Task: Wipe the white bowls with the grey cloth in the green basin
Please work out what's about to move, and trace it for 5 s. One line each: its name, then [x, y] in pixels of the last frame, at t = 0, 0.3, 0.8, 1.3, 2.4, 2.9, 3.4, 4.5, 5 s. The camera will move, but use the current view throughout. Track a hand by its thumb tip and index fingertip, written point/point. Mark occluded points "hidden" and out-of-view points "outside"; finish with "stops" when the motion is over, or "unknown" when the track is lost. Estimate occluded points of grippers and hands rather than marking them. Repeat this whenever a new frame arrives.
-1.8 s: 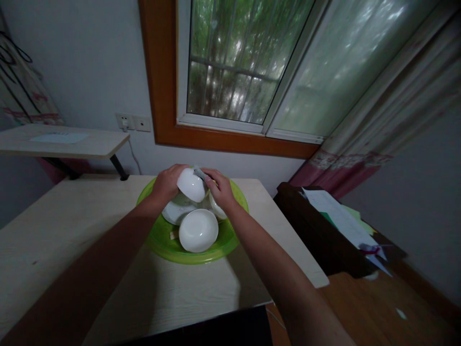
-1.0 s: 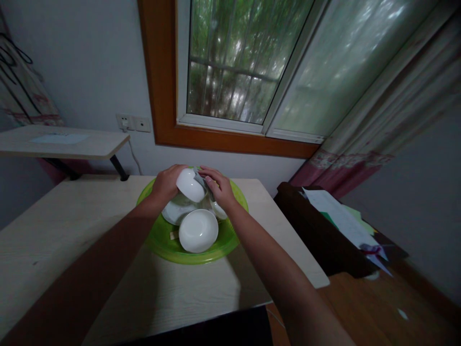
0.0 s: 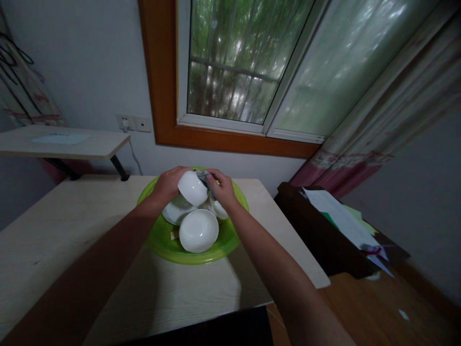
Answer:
white bowl with pink flowers: [192, 187] [190, 185] [190, 183] [189, 185] [187, 184] [185, 177] [187, 177] [197, 175] [188, 176]
grey cloth: [205, 179] [203, 175] [211, 180] [203, 177] [199, 176] [201, 173] [198, 171] hidden [190, 168]
left hand: [187, 180]/[192, 173] [184, 178]/[189, 170] [183, 178]/[188, 168] [183, 178]/[189, 169] [183, 178]/[188, 170] [175, 173]/[179, 167] [174, 175]/[179, 173] [185, 177]/[189, 170] [177, 179]/[183, 172]
right hand: [207, 175]/[202, 173] [206, 175]/[201, 172] [216, 171]/[212, 170] [208, 176]/[204, 169] [197, 184]/[193, 173] [199, 181]/[198, 171] [199, 186]/[197, 167] [210, 178]/[208, 170] [204, 182]/[192, 168]

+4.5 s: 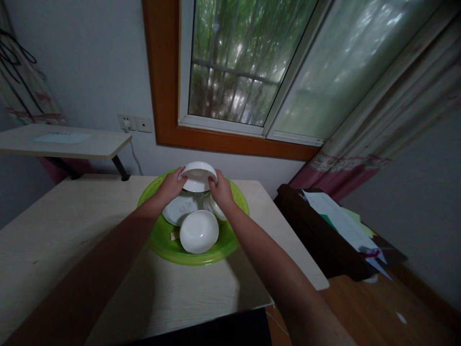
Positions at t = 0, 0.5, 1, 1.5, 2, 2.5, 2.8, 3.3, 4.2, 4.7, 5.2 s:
white bowl with pink flowers: [198, 176] [189, 177] [196, 175] [199, 174] [188, 174] [187, 174] [194, 175] [200, 174] [184, 177] stops
grey cloth: hidden [191, 169] [201, 191] [199, 192] [201, 171] [199, 172] [200, 180] [200, 191] [191, 175] [197, 174] [189, 172]
left hand: [186, 177]/[190, 171] [178, 180]/[184, 173] [179, 178]/[187, 168] [189, 180]/[191, 176] [175, 177]/[180, 171] [173, 177]/[177, 171] [177, 176]/[183, 168] [188, 180]/[190, 176] [175, 177]/[178, 175] stops
right hand: [211, 179]/[209, 171] [205, 183]/[193, 169] [211, 185]/[206, 173] [211, 181]/[206, 174] [204, 186]/[201, 166] [201, 186]/[198, 169] [207, 187]/[202, 174] [210, 180]/[206, 173] [198, 191]/[191, 173] [200, 186]/[196, 173] [201, 185]/[189, 174]

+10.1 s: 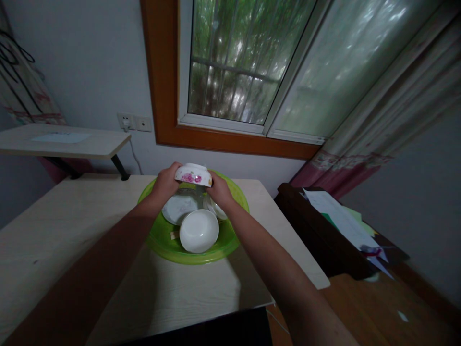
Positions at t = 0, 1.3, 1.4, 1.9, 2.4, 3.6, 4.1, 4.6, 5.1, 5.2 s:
white bowl with pink flowers: [193, 175] [182, 174] [183, 174] [189, 172] [193, 173] [181, 174] [183, 175] [186, 174] [181, 175] [178, 174]
grey cloth: hidden [199, 175] [199, 174] [203, 169] [207, 169] [191, 170] [193, 172] [198, 171] [187, 168] [186, 167]
left hand: [182, 179]/[185, 170] [172, 176]/[174, 172] [174, 176]/[175, 172] [179, 178]/[181, 171] [183, 179]/[184, 174] [178, 176]/[178, 170] stops
right hand: [206, 186]/[201, 173] [199, 188]/[198, 171] [199, 187]/[199, 170] [205, 183]/[204, 167] [208, 181]/[209, 168] [195, 184]/[190, 174] [196, 186]/[192, 173] [199, 187]/[196, 172] [199, 188]/[186, 178] [199, 188]/[185, 178]

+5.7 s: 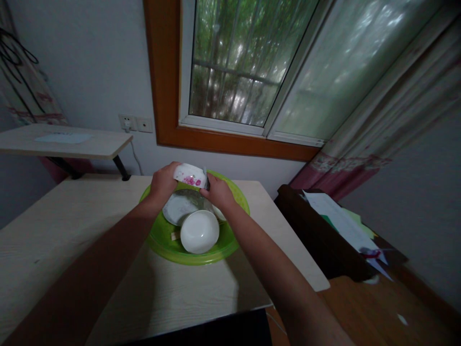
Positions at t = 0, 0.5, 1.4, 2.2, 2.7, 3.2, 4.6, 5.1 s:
white bowl with pink flowers: [189, 176] [201, 174] [187, 175] [189, 174] [185, 175] [186, 175] [186, 174] [183, 176]
grey cloth: [206, 179] [205, 191] [197, 173] [206, 178] [201, 182] [201, 184] [202, 178] [193, 173]
right hand: [201, 189]/[204, 178] [215, 182]/[211, 172] [201, 187]/[196, 170] [202, 187]/[202, 175] [199, 184]/[198, 175] [198, 187]/[198, 176] [201, 184]/[201, 173] [197, 186]/[191, 174]

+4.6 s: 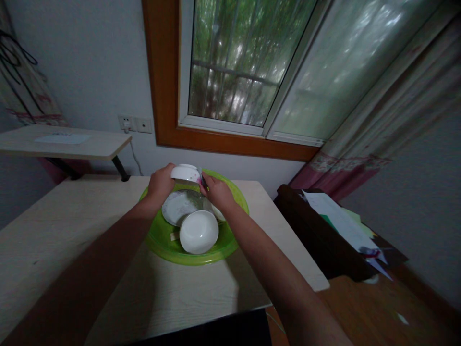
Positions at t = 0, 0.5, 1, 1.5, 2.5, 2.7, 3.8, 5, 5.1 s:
white bowl with pink flowers: [185, 174] [183, 177] [183, 177] [191, 177] [199, 176] [196, 176] [190, 184] stops
grey cloth: [202, 178] [192, 174] [196, 176] [204, 172] [210, 173] [211, 173] [203, 181] stops
left hand: [172, 177]/[176, 170] [174, 177]/[176, 172] [173, 177]/[175, 173] [177, 178]/[181, 170] [184, 178]/[187, 170] [180, 178]/[186, 169] [183, 178]/[190, 170] stops
right hand: [200, 184]/[200, 174] [196, 186]/[190, 174] [197, 188]/[196, 175] [204, 185]/[204, 171] [212, 180]/[207, 175] [210, 181]/[209, 170] [204, 179]/[196, 176] [209, 176]/[200, 182] [212, 177]/[201, 182]

